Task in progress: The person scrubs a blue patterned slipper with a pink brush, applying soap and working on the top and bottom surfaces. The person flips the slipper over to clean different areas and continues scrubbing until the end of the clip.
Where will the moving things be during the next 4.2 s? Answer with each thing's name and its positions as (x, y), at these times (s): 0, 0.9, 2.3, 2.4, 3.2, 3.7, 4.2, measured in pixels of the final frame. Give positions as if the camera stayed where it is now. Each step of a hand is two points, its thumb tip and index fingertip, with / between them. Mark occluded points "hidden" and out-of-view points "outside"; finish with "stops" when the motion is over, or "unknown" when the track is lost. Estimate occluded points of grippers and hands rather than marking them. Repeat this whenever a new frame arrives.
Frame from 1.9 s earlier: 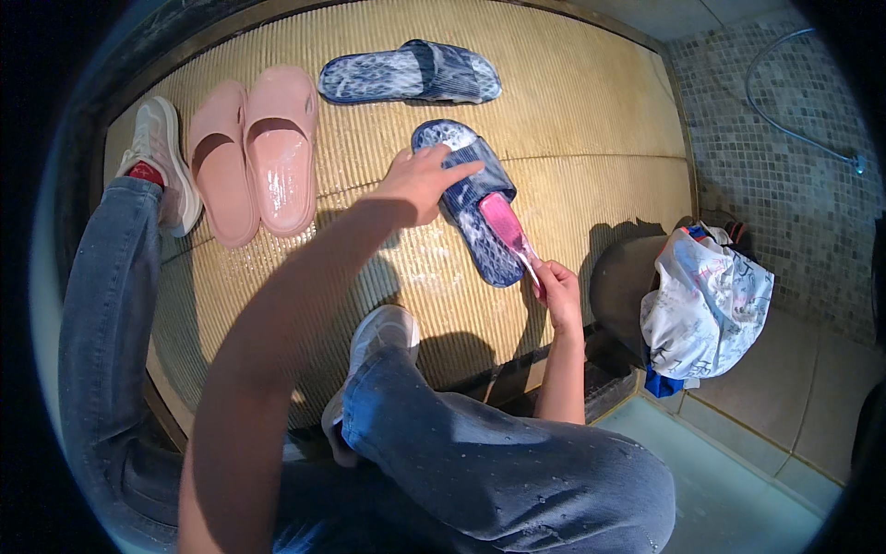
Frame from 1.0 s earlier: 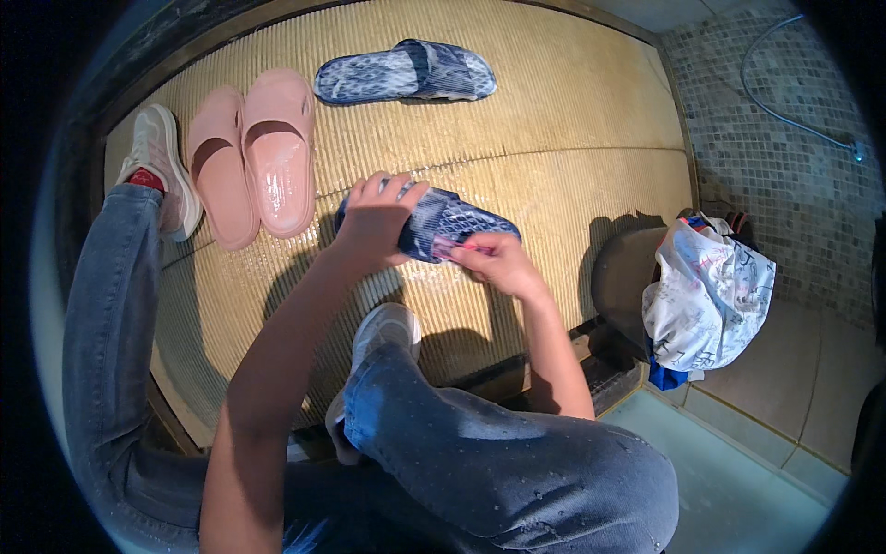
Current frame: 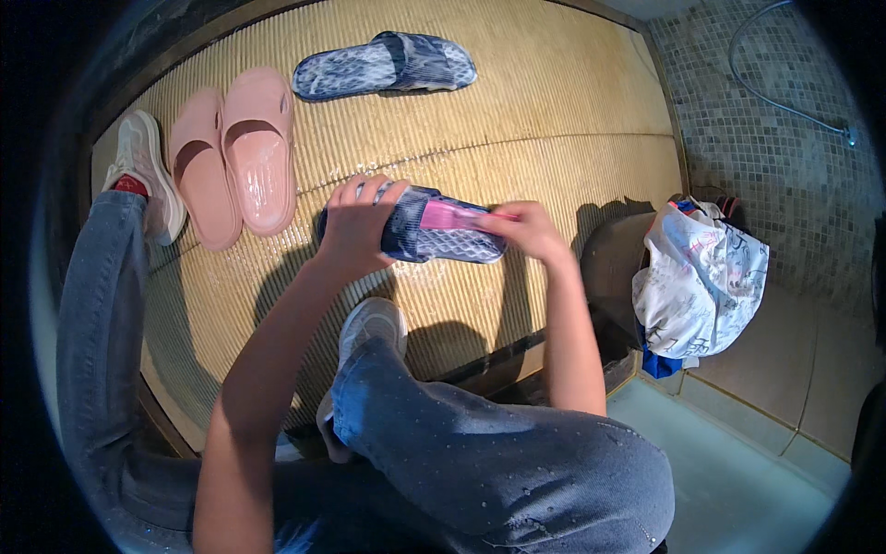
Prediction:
pink scrub brush: (462, 217) (437, 228) (488, 247) (527, 251) (453, 229) (475, 223) (504, 222)
right hand: (479, 221)/(486, 233) (436, 233)/(446, 242) (516, 253)/(524, 266) (546, 254)/(553, 270) (455, 236)/(474, 250) (501, 232)/(523, 246) (526, 231)/(540, 250)

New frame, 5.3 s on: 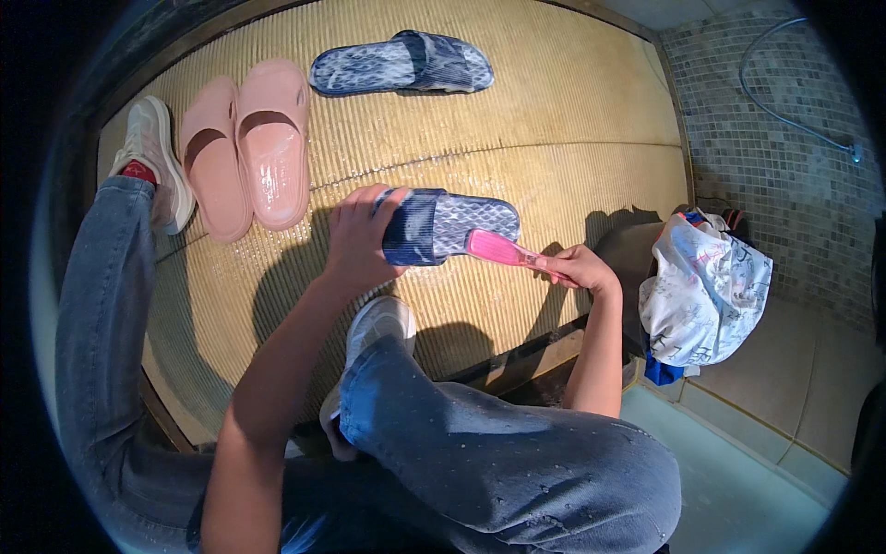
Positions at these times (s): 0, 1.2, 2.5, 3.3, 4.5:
pink scrub brush: (514, 255) (556, 214) (480, 195) (469, 209) (410, 220)
left hand: (403, 257)/(405, 190) (395, 253)/(430, 226) (408, 264)/(425, 228) (409, 263)/(424, 227) (403, 264)/(398, 234)
right hand: (535, 259)/(552, 280) (559, 239)/(562, 266) (502, 217)/(517, 239) (496, 221)/(519, 241) (437, 231)/(468, 247)

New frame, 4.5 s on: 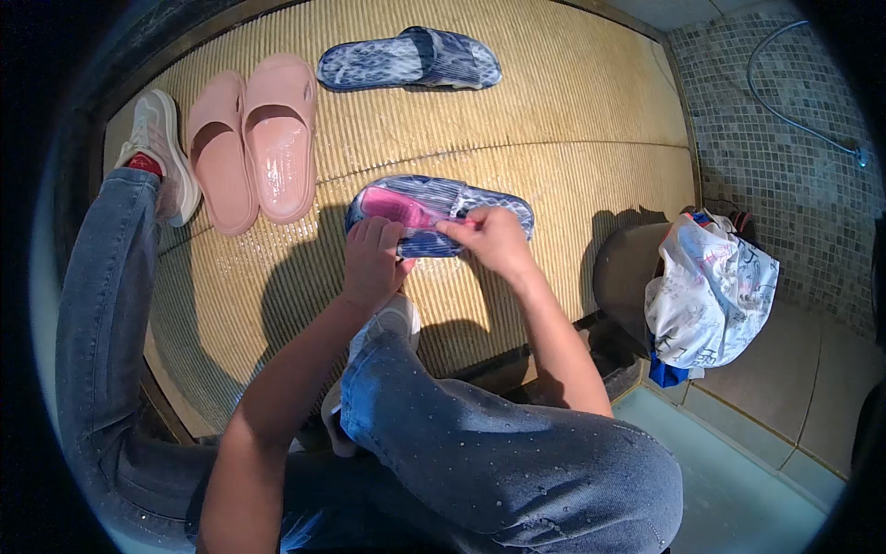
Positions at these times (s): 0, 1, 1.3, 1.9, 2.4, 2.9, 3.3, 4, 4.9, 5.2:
blue patterned slipper: (439, 215) (457, 211) (450, 176) (403, 196) (403, 193) (404, 205) (409, 228) stops
pink scrub brush: (417, 216) (526, 176) (540, 178) (494, 223) (487, 211) (475, 206) (503, 218) (460, 219) (512, 232) (513, 230)
left hand: (409, 261)/(404, 230) (428, 237)/(489, 206) (451, 208)/(434, 173) (417, 217)/(415, 232) (428, 216)/(386, 229) (423, 221)/(418, 209) (437, 235)/(434, 216) (434, 240)/(444, 212) (434, 242)/(444, 213) (436, 191)/(432, 221)
right hand: (444, 228)/(475, 245) (541, 211)/(535, 241) (552, 215)/(543, 246) (520, 237)/(530, 266) (509, 229)/(522, 259) (498, 220)/(504, 248) (517, 229)/(529, 251) (486, 237)/(500, 254) (529, 246)/(541, 262) (532, 242)/(533, 258)

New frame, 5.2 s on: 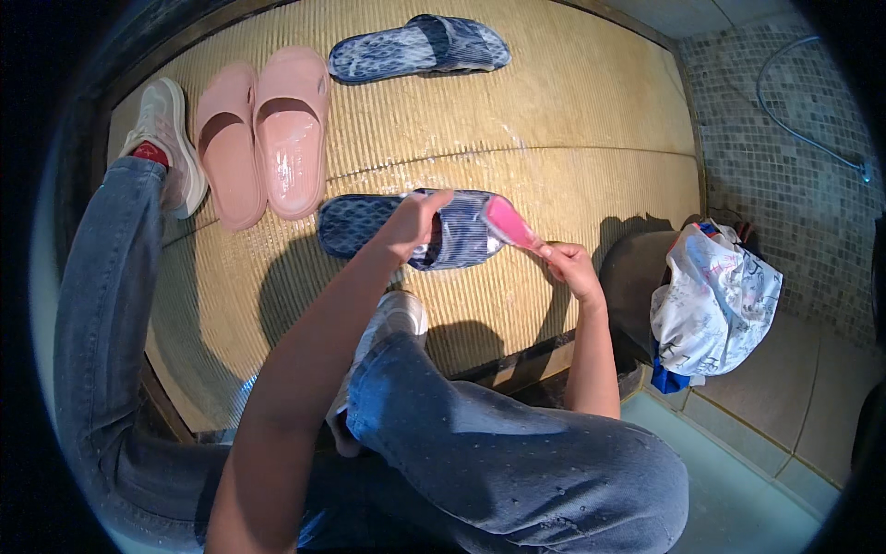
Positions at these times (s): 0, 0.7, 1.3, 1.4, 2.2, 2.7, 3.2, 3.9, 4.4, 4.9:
blue patterned slipper: (414, 229) (424, 216) (431, 224) (432, 219) (429, 214) (427, 211) (435, 204) (418, 211) (410, 201) (404, 202)
pink scrub brush: (522, 233) (533, 207) (527, 232) (527, 227) (435, 234) (478, 213) (542, 217) (471, 194) (473, 196) (461, 188)
left hand: (448, 191)/(443, 221) (479, 241)/(477, 233) (474, 256)/(473, 244) (474, 252)/(476, 236) (465, 252)/(468, 226) (467, 238)/(466, 221) (476, 236)/(477, 225) (432, 186)/(445, 190) (419, 171)/(441, 175) (399, 174)/(423, 205)
right hand: (541, 245)/(541, 261) (562, 220)/(573, 242) (556, 240)/(584, 261) (560, 238)/(584, 259) (465, 240)/(508, 249) (514, 228)/(537, 253) (567, 232)/(574, 254) (493, 218)/(489, 244) (496, 247)/(498, 206) (466, 236)/(464, 191)

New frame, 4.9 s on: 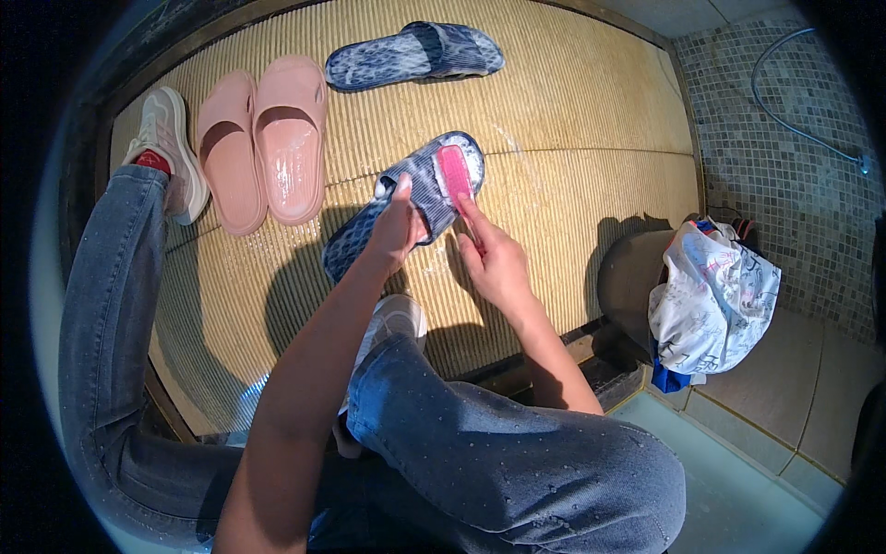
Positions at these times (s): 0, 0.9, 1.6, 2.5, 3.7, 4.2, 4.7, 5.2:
pink scrub brush: (460, 193) (474, 195) (434, 229) (454, 219) (451, 223) (452, 220) (456, 225) (458, 233)
left hand: (399, 179)/(423, 210) (406, 171)/(444, 174) (399, 172)/(435, 184) (403, 172)/(439, 177) stops
right hand: (465, 239)/(462, 195) (486, 239)/(479, 191) (452, 281)/(442, 232) (468, 270)/(464, 220) (470, 261)/(463, 216) (472, 262)/(464, 214) (472, 267)/(467, 220) (469, 279)/(470, 229)

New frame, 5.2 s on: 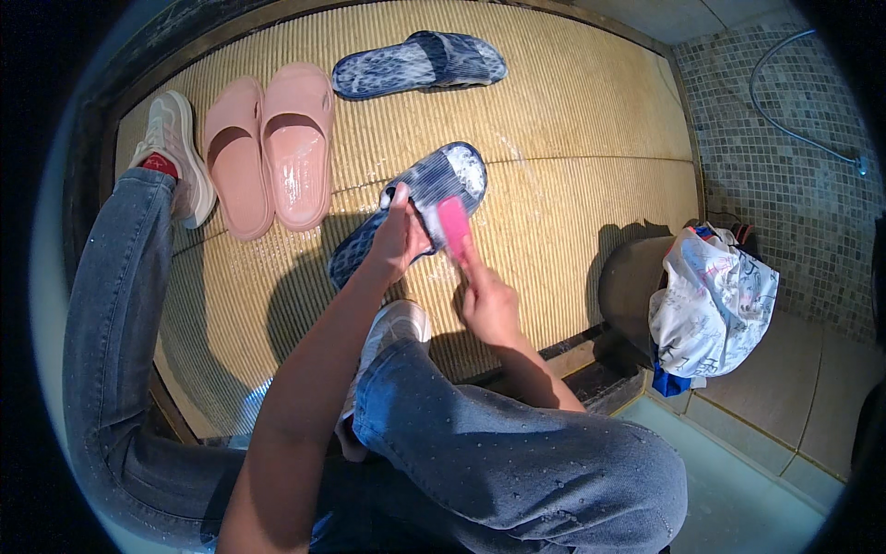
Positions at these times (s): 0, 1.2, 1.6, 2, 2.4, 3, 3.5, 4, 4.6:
pink scrub brush: (458, 240) (478, 221) (477, 221) (463, 233) (453, 250) (463, 231) (458, 238) (449, 242) (450, 247)
left hand: (400, 181)/(443, 187) (397, 183)/(437, 191) (392, 185)/(430, 195) (400, 182)/(442, 191) (400, 181)/(442, 189) (398, 182)/(434, 196) (395, 180)/(440, 186) (395, 182)/(440, 187) (430, 202)/(435, 226)
right hand: (469, 285)/(471, 236) (482, 265)/(488, 215) (483, 263)/(487, 215) (477, 271)/(476, 226) (464, 291)/(464, 246) (474, 273)/(477, 226) (473, 278)/(471, 232) (466, 285)/(464, 238) (462, 288)/(463, 241)

